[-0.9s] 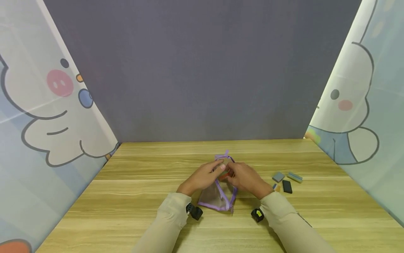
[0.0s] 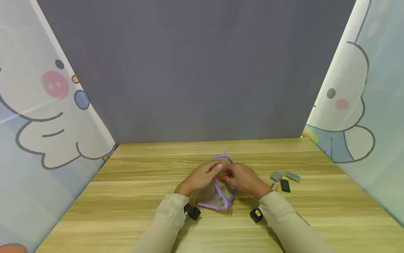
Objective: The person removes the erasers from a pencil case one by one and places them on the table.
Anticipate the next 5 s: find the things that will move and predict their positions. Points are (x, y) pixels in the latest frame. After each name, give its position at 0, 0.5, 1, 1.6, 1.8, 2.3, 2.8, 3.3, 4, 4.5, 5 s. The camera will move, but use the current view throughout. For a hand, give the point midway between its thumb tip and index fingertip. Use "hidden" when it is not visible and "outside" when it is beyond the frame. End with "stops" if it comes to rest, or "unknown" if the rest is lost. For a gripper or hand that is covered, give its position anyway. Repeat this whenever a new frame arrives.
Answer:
orange and gray eraser: (223, 176) (224, 175) (228, 174) (230, 173) (233, 172) (235, 171) (241, 172) (245, 173) (249, 172) (251, 172) (255, 173)
left hand: (222, 165) (223, 168) (222, 171) (221, 168) (221, 167) (221, 171) (217, 174) (217, 173) (221, 172) stops
right hand: (224, 178) (224, 177) (230, 177) (232, 176) (235, 176) (238, 174) (245, 171) (248, 169) (251, 168) (253, 167) (256, 169)

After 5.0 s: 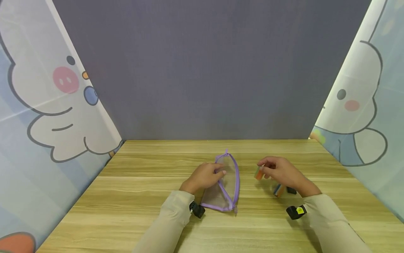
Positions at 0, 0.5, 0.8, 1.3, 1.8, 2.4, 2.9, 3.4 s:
orange and gray eraser: (260, 173) (262, 179) (262, 179) (260, 180) stops
right hand: (261, 169) (265, 177) (267, 180) (266, 182) (265, 184) (264, 184) (265, 184) (267, 188)

